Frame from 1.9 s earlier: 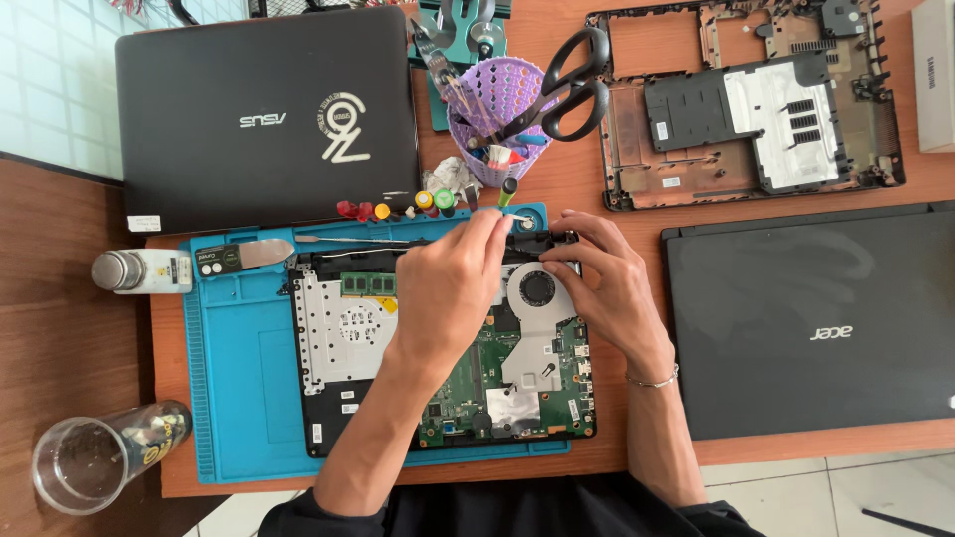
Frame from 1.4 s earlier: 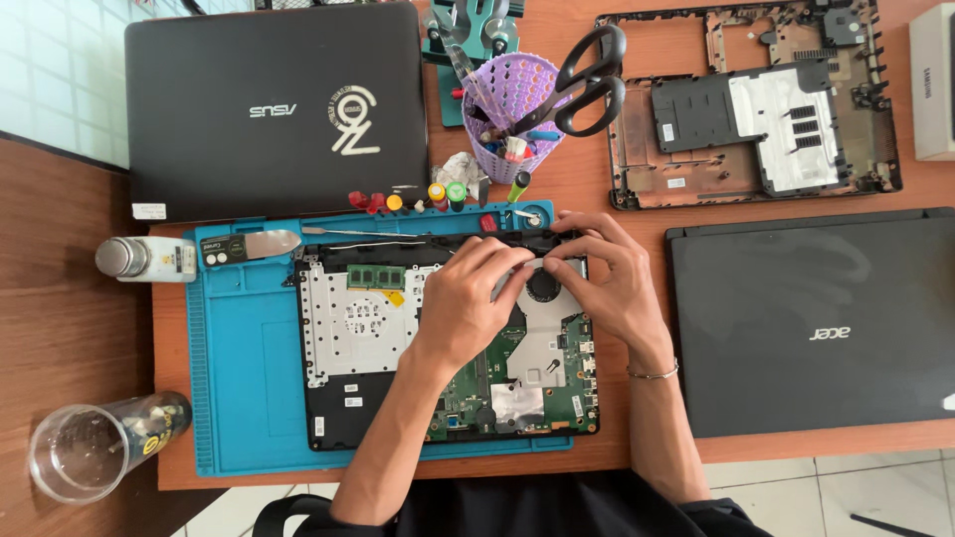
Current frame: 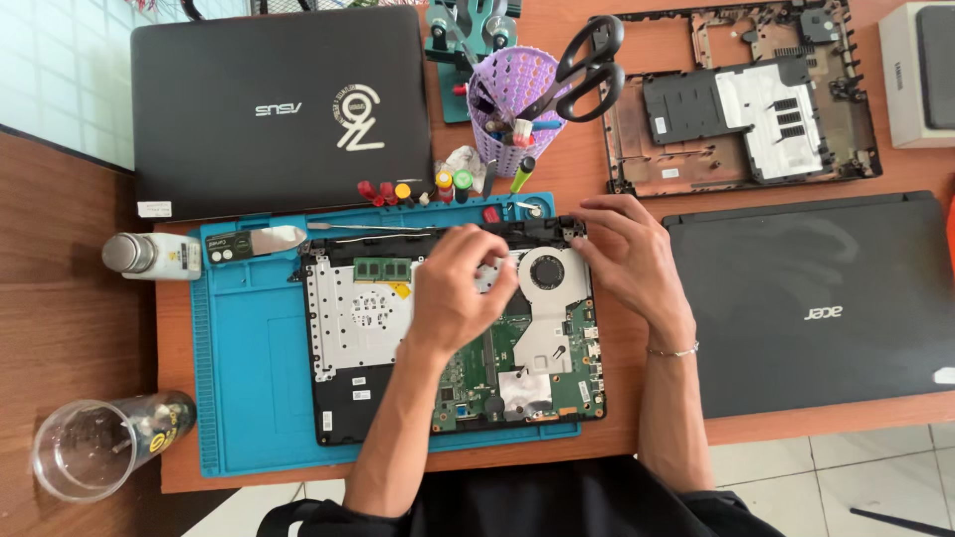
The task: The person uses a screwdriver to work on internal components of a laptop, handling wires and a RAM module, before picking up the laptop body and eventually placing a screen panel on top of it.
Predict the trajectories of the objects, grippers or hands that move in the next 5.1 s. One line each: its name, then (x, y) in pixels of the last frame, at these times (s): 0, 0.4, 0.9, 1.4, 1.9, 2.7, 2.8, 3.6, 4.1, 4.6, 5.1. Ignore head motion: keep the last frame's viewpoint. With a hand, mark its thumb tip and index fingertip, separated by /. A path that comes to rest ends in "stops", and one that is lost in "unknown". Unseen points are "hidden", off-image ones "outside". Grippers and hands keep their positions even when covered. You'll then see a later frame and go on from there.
green RAM module: (382, 270) (382, 270) (382, 270) (382, 270) (382, 270) (382, 270) (382, 270) (408, 276) (511, 284) (608, 237) (708, 160)
left hand: (508, 258)/(500, 259) (364, 286)/(358, 286) (300, 331)/(292, 331) (291, 333)/(281, 331) (287, 328)/(281, 321) (331, 321)/(314, 313) (360, 305)/(340, 287) (382, 284)/(373, 279) (477, 293)/(478, 283) (577, 242)/(577, 229) (692, 143)/(686, 139)
right hand: (577, 238)/(576, 208) (580, 238)/(578, 213) (567, 238)/(593, 220) (584, 233)/(604, 222) (579, 228)/(594, 217) (581, 234)/(591, 216) (578, 233)/(588, 214) (564, 238)/(568, 225) (550, 283)/(542, 261) (657, 243)/(648, 214) (765, 160)/(751, 139)

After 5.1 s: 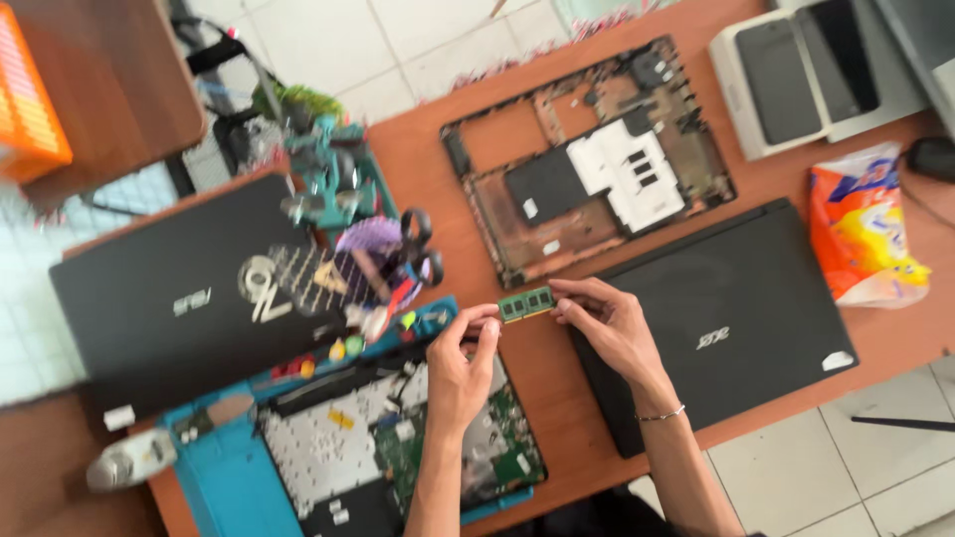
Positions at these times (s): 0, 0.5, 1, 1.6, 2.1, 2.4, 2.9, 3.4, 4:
green RAM module: (527, 304) (532, 253) (539, 268) stops
opened laptop with exposed motherboard: (400, 445) (400, 445) (400, 445) (400, 445) (402, 481) stops
left hand: (494, 320)/(495, 309) (513, 278)/(504, 257) (487, 315)/(487, 299) (364, 495)/(364, 483) outside outside outside outside outside
right hand: (562, 304)/(552, 282) (576, 263)/(561, 237) (574, 291)/(565, 267) (475, 428)/(472, 388) (480, 432)/(480, 395) (485, 426)/(484, 388) (486, 426)/(484, 388) (490, 454)/(490, 438) (489, 447)/(497, 419)

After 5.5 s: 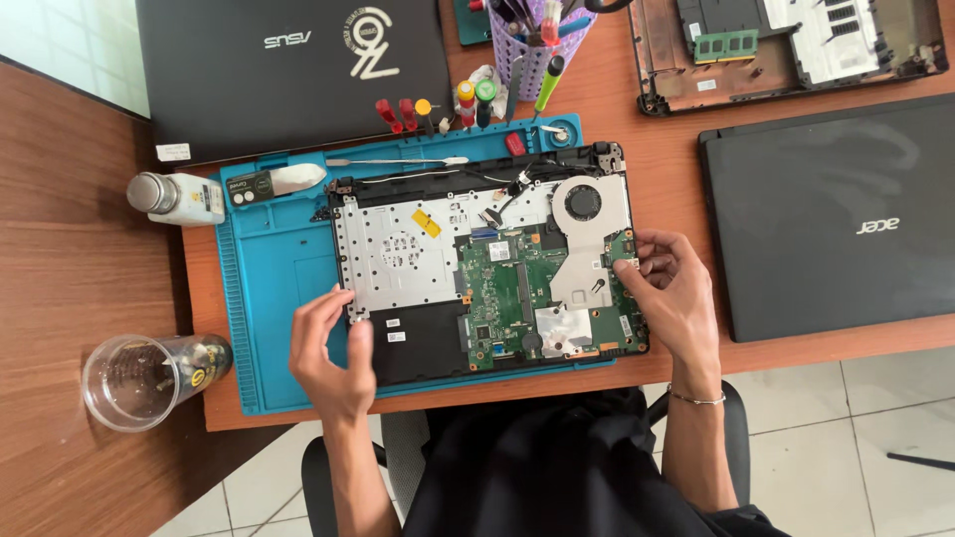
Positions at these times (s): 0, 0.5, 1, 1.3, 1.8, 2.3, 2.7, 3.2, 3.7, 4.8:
left hand: (362, 318)/(347, 294) (462, 350)/(441, 287) (484, 365)/(459, 307) (491, 360)/(471, 314) (475, 347)/(457, 312) (474, 346)/(457, 311) (478, 354)/(463, 317) (472, 366)/(459, 348) (481, 370)/(465, 353) (380, 346)/(345, 327)
right hand: (617, 264)/(635, 237) (629, 271)/(636, 240) (636, 271)/(642, 245) (635, 273)/(640, 244) (646, 287)/(642, 258) (637, 292)/(640, 259) (633, 296)/(637, 259) (629, 290)/(633, 263) (632, 288)/(639, 263) (654, 284)/(655, 265)

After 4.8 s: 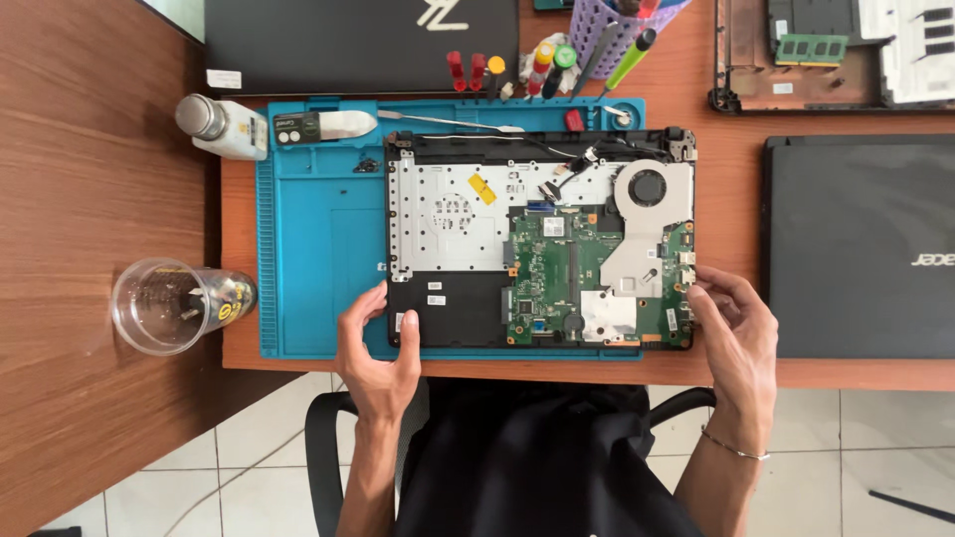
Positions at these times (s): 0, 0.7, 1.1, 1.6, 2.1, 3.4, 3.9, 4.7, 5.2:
opened laptop with exposed motherboard: (542, 240) (546, 240) (545, 240) (534, 244) (537, 241) (550, 219) (533, 246) stops
left hand: (410, 312)/(378, 288) (415, 329)/(397, 305) (465, 348)/(430, 298) (484, 347)/(462, 300) (479, 340)/(456, 299) (466, 303)/(431, 258) (469, 345)/(454, 307) stops
right hand: (695, 290)/(697, 271) (698, 290)/(705, 265) (695, 282)/(700, 258) (706, 275)/(694, 252) (677, 305)/(691, 251) (664, 305)/(681, 288) (725, 272)/(695, 260) (677, 285)/(687, 259) (683, 285)/(685, 261)

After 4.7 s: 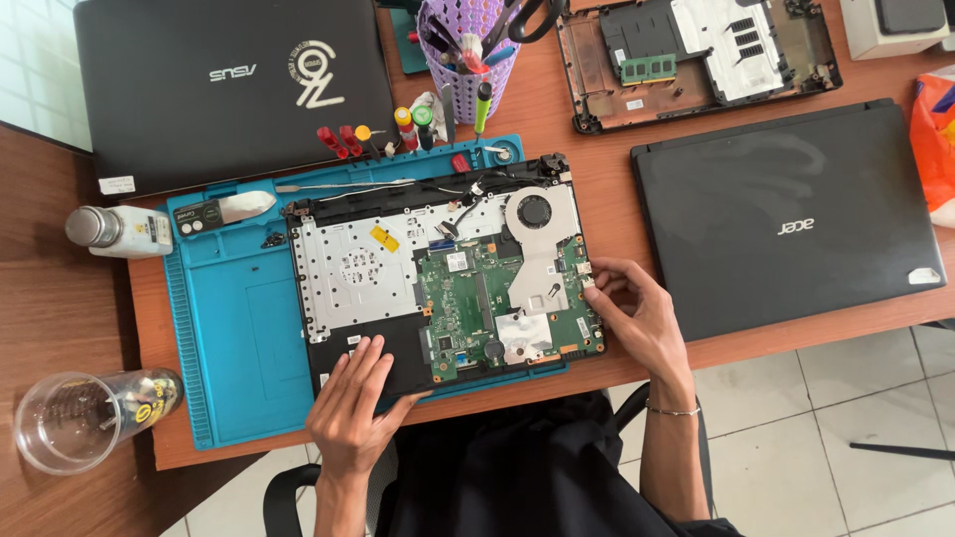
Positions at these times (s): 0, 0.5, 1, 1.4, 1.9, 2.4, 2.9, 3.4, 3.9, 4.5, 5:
left hand: (416, 383)/(388, 355) (414, 384)/(387, 356) (386, 377)/(355, 348) (332, 344)/(301, 326) (322, 344)/(299, 330) (302, 348)/(293, 334) (303, 348)/(301, 339) (301, 348)/(299, 343) (305, 347)/(310, 345) (304, 351)/(309, 351) (301, 349)/(304, 343)
right hand: (584, 291)/(588, 264) (590, 289)/(589, 266) (590, 291)/(590, 273) (584, 279)/(589, 271) (580, 264)/(588, 273) stops

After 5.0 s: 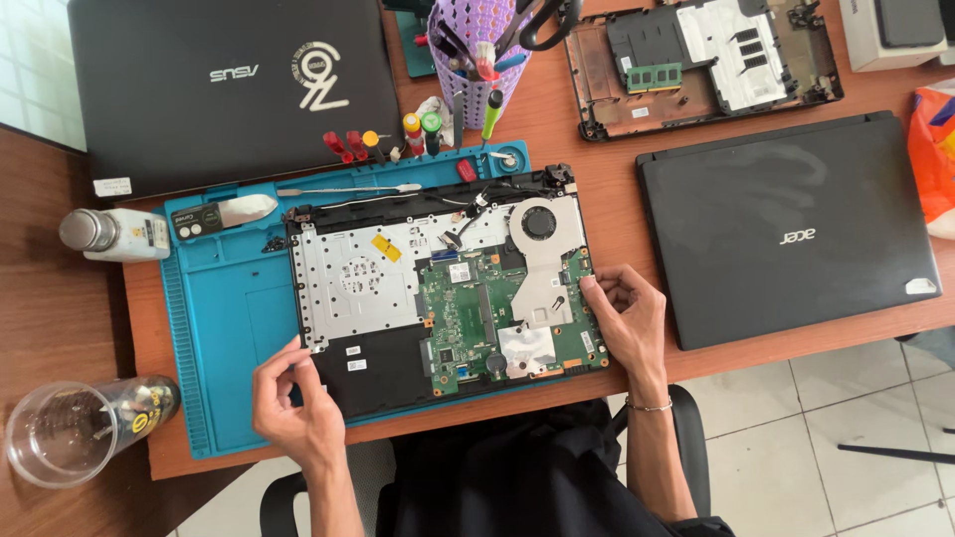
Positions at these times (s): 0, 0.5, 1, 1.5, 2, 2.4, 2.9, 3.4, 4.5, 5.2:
black power jack cable with white connector: (521, 195) (521, 195) (521, 195) (521, 195) (526, 187) (538, 189) (536, 193) (532, 209) (533, 235) (576, 212)
left hand: (301, 358)/(305, 353) (307, 359)/(298, 345) (455, 241)/(445, 219) (481, 202)/(474, 200) (498, 203)/(491, 197) (524, 197)/(519, 191) (506, 200)/(500, 190) (477, 204)/(471, 202) (470, 239)/(472, 235) (508, 225)/(505, 221)
right hand: (584, 280)/(588, 279) (584, 278)/(598, 286) (577, 287)/(600, 289) (573, 213)/(584, 187) (568, 194)/(575, 180) (567, 196)/(574, 182) (559, 207)/(564, 191) (565, 223)/(567, 202) (586, 241)/(581, 218) (627, 220)/(627, 197)

